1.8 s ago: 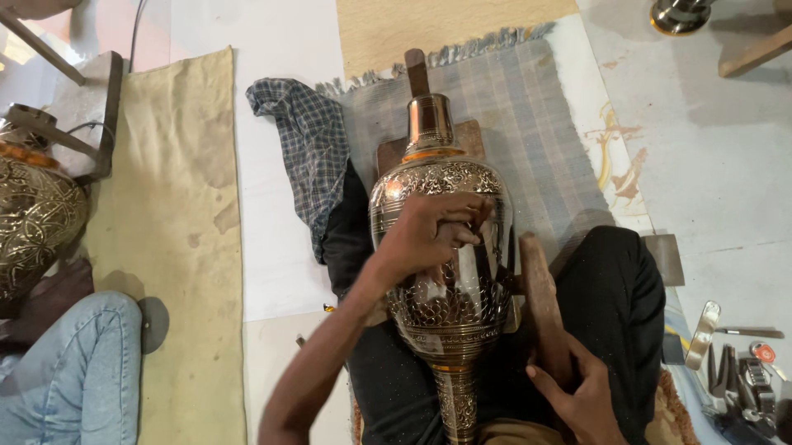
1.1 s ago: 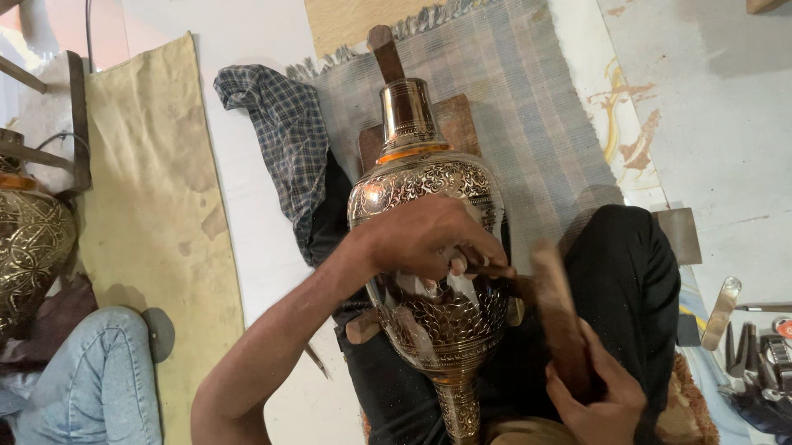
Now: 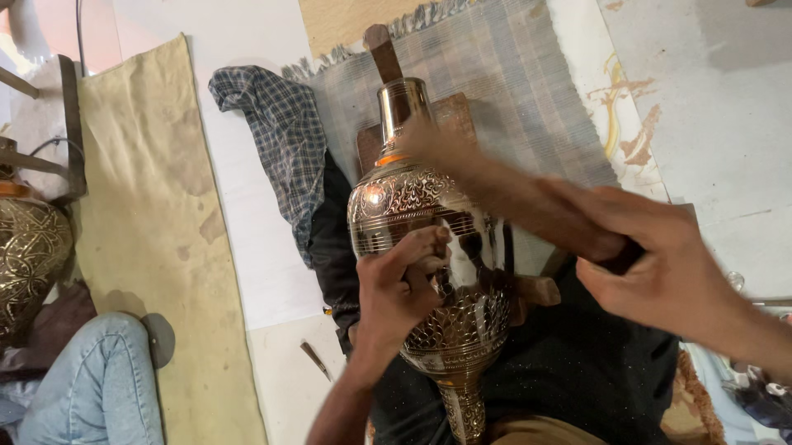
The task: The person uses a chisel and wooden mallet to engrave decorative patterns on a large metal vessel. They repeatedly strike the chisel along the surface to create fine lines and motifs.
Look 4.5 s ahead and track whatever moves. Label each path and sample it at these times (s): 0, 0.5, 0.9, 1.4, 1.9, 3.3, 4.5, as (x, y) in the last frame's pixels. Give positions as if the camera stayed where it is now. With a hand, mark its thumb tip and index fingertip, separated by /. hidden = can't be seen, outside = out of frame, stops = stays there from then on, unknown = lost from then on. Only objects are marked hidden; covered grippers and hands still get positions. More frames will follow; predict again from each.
long wooden mallet stick: (551, 213) (527, 211) (530, 222) (582, 314) (632, 287) (494, 227) (606, 326)
small metal chisel: (438, 241) (415, 260) (435, 245) (478, 249) (480, 255) (406, 277) (489, 284)
left hand: (413, 264)/(438, 233) (414, 287)/(406, 246) (414, 269)/(433, 243) (433, 247)/(481, 232) (441, 254)/(489, 244) (406, 285)/(387, 252) (464, 275)/(499, 280)
right hand: (584, 272)/(549, 200) (583, 237)/(467, 198) (578, 271)/(543, 192) (577, 361)/(596, 297) (601, 330)/(628, 280) (558, 265)/(447, 214) (591, 357)/(614, 311)

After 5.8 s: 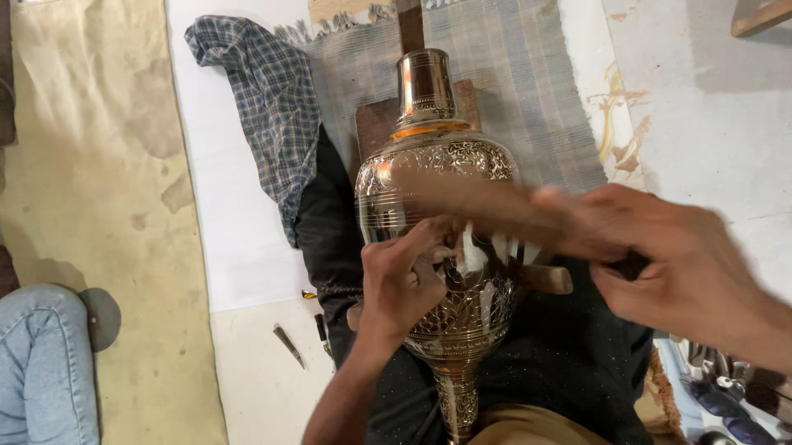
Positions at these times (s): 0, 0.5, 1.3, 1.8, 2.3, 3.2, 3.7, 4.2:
long wooden mallet stick: (544, 222) (491, 210) (565, 250) (576, 337) (572, 274) (510, 223) (492, 229) (551, 232)
small metal chisel: (448, 232) (416, 251) (452, 248) (490, 277) (442, 241) (414, 270) (415, 281) (419, 276)
left hand: (423, 252)/(442, 234) (416, 263)/(394, 236) (429, 261)/(461, 236) (448, 271)/(500, 267) (431, 243)/(437, 227) (412, 277)/(408, 248) (413, 272)/(399, 254) (424, 263)/(434, 248)
right hand: (587, 267)/(542, 193) (576, 250)/(459, 188) (597, 295)/(576, 207) (583, 369)/(606, 321) (571, 318)/(587, 256) (592, 257)/(459, 210) (538, 268)/(416, 208) (594, 270)/(498, 210)

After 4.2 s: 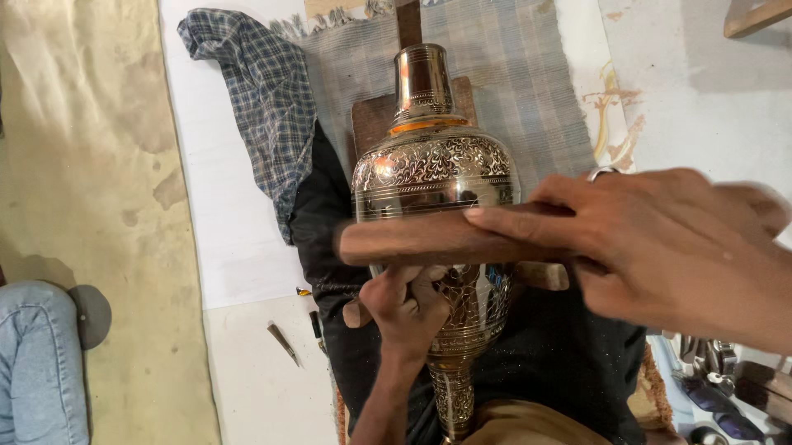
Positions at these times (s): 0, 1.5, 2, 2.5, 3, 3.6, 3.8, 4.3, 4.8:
long wooden mallet stick: (551, 230) (527, 267) (538, 224) (508, 240) (509, 254) (525, 241) (551, 259) (569, 319) (567, 320)
small metal chisel: (418, 273) (421, 261) (411, 290) (413, 293) (414, 310) (437, 267) (437, 273) (489, 278) (419, 275)
left hand: (423, 260)/(434, 246) (409, 273)/(407, 242) (412, 279)/(411, 264) (413, 276)/(395, 264) (419, 280)/(412, 265) (423, 267)/(434, 255) (427, 273)/(447, 255) (444, 280)/(500, 273) (419, 275)/(408, 257)
right hand: (593, 268)/(498, 208) (545, 305)/(536, 237) (551, 270)/(420, 221) (540, 273)/(431, 219) (513, 286)/(403, 251) (592, 280)/(504, 219) (590, 300)/(532, 225) (575, 360)/(596, 308) (557, 361)/(585, 309)

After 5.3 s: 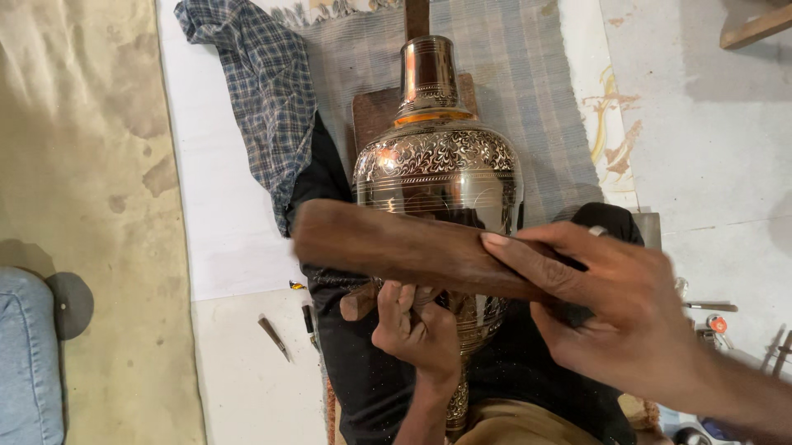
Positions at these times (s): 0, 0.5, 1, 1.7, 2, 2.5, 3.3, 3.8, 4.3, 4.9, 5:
long wooden mallet stick: (489, 263) (501, 264) (567, 324) (549, 341) (570, 348) (559, 307) (569, 262) (535, 259) (560, 299) (533, 331) (562, 336)
small metal chisel: (416, 297) (408, 311) (475, 243) (492, 284) (494, 292) (476, 263) (408, 310) (438, 269) (485, 272) (482, 290) (499, 267)
left hand: (414, 298)/(398, 266) (411, 284)/(397, 274) (446, 256)/(475, 227) (446, 262)/(507, 274) (438, 264)/(499, 280) (432, 282)/(476, 251) (414, 285)/(421, 279) (430, 269)/(455, 249) (435, 277)/(482, 261) (451, 276)/(502, 279) (457, 265)/(517, 256)
right hand: (537, 300)/(495, 232) (549, 296)/(465, 243) (545, 363)/(572, 311) (539, 371)/(565, 331) (543, 371)/(578, 342) (584, 355)/(597, 296) (583, 301)/(482, 249) (583, 304)/(541, 240) (570, 337)/(581, 293) (534, 357)/(561, 326) (534, 355)/(567, 323)

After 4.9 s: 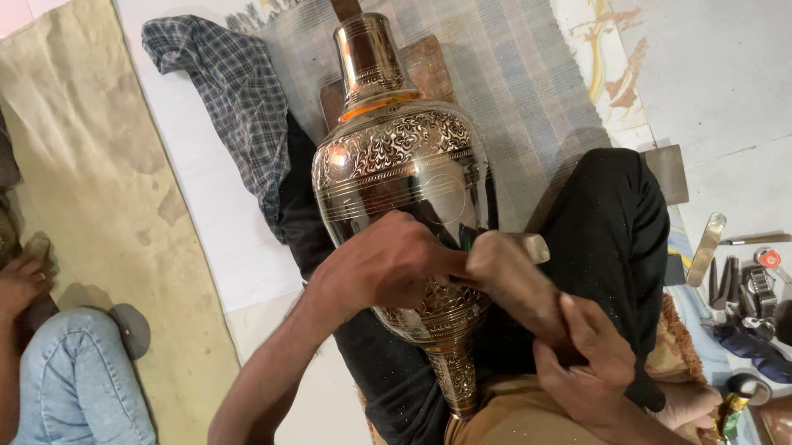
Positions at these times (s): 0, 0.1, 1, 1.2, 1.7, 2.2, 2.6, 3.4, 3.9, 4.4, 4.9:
long wooden mallet stick: (542, 307) (576, 309) (584, 275) (578, 248) (517, 232) (476, 245) (494, 214) (547, 290) (555, 297) stops
small metal chisel: (463, 281) (471, 257) (475, 255) (463, 246) (407, 261) (401, 304) (424, 252) (444, 242) (458, 236) (486, 253) (475, 251)
left hand: (430, 270)/(482, 266) (429, 260)/(486, 244) (422, 254)/(475, 244) (412, 269)/(455, 232) (400, 273)/(389, 249) (398, 273)/(398, 254) (407, 273)/(423, 247) (425, 282)/(474, 251) (449, 247)/(476, 229) (447, 251)/(496, 241) (439, 245)/(487, 241)
right hand: (548, 333)/(571, 299) (548, 331)/(579, 293) (568, 321)/(589, 266) (584, 301)/(583, 237) (573, 276)/(516, 202) (546, 274)/(425, 231) (555, 261)/(479, 195) (567, 328)/(574, 270) (548, 343)/(569, 284) (556, 337)/(577, 281) (571, 326)/(601, 274)

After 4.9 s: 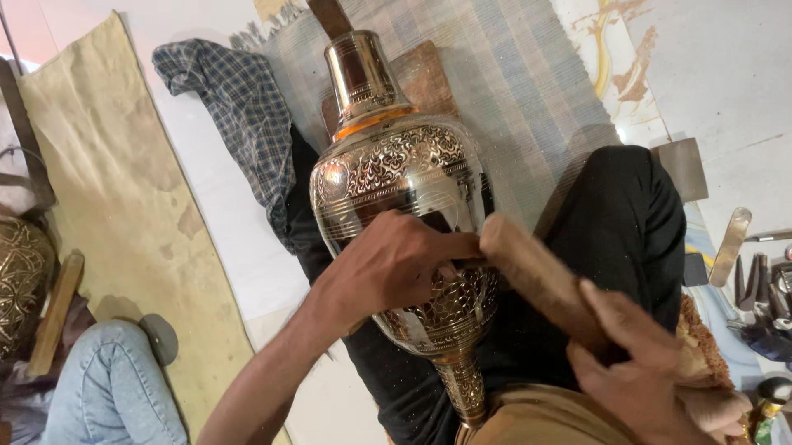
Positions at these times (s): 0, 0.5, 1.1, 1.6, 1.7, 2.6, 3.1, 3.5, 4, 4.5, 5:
long wooden mallet stick: (563, 303) (553, 243) (562, 249) (499, 251) (550, 238) (594, 272) (579, 306) (568, 257) (573, 223) (491, 251) (474, 232)
small metal chisel: (470, 262) (422, 265) (407, 320) (407, 303) (413, 298) (473, 243) (481, 263) (459, 240) (404, 294) hidden hidden
left hand: (435, 257)/(482, 252) (408, 272)/(424, 238) (397, 280)/(388, 268) (415, 285)/(420, 271) (418, 285)/(426, 269) (427, 257)/(477, 232) (437, 249)/(486, 251) (419, 257)/(463, 227) (411, 275)/(408, 246) (411, 278)/(407, 265) (410, 273)/(411, 261)
right hand: (580, 335)/(607, 282) (592, 277)/(545, 200) (562, 275)/(440, 249) (587, 270)/(476, 221) (573, 279)/(491, 211) (585, 321)/(608, 252) (584, 337)/(614, 302) (600, 305)/(605, 244) (598, 262)/(489, 208) (556, 277)/(438, 230) (566, 258)/(436, 204)

